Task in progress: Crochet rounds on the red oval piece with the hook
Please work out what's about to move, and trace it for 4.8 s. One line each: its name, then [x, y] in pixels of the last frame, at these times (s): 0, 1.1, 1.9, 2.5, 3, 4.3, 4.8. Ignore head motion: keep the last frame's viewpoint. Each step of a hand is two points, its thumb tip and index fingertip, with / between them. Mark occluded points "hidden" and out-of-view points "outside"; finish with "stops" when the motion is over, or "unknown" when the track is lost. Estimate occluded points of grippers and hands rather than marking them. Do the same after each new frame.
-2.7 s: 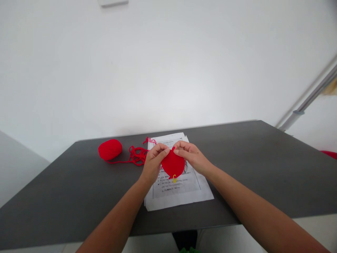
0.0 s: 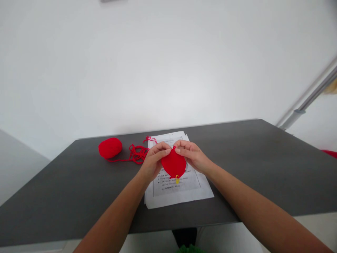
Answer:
left hand: [171, 151]/[169, 152] [172, 149]/[170, 151] [172, 150]/[170, 151] [172, 149]/[170, 151] [171, 148]/[169, 151] [169, 146]/[167, 149] [163, 142]/[162, 145]

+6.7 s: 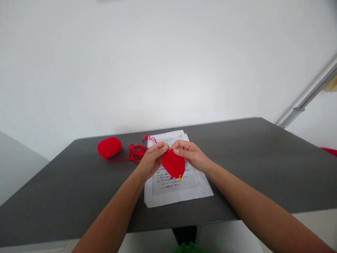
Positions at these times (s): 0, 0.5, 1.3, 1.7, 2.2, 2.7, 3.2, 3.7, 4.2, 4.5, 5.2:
red crocheted oval piece with yellow stitch marker: [173, 164] [175, 164] [176, 165] [176, 165] [176, 164] [174, 159] [171, 153] [172, 151] [173, 153] [173, 154] [174, 156]
left hand: [169, 147]/[166, 151] [168, 146]/[167, 151] [167, 146]/[167, 151] [166, 143]/[166, 150] [164, 141]/[163, 150] [171, 149]/[168, 149] [167, 145]/[165, 146] [166, 144]/[165, 146] [164, 143]/[164, 148] [165, 143]/[164, 147] [167, 147]/[165, 149]

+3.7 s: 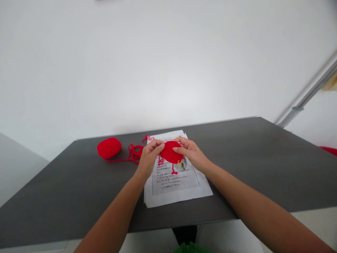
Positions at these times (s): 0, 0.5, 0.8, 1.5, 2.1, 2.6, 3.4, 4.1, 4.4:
left hand: [165, 145]/[165, 146] [164, 143]/[164, 148] [165, 144]/[164, 147] [166, 147]/[165, 150] [167, 147]/[165, 149] [167, 147]/[166, 149] [168, 146]/[167, 149] [160, 140]/[161, 144] [168, 146]/[169, 144]
right hand: [172, 150]/[173, 146] [173, 149]/[171, 147] [173, 150]/[171, 148] [173, 152]/[171, 150] [174, 151]/[172, 150] [175, 152]/[172, 150] [175, 151]/[173, 149] [173, 146]/[172, 148] [175, 143]/[175, 145]

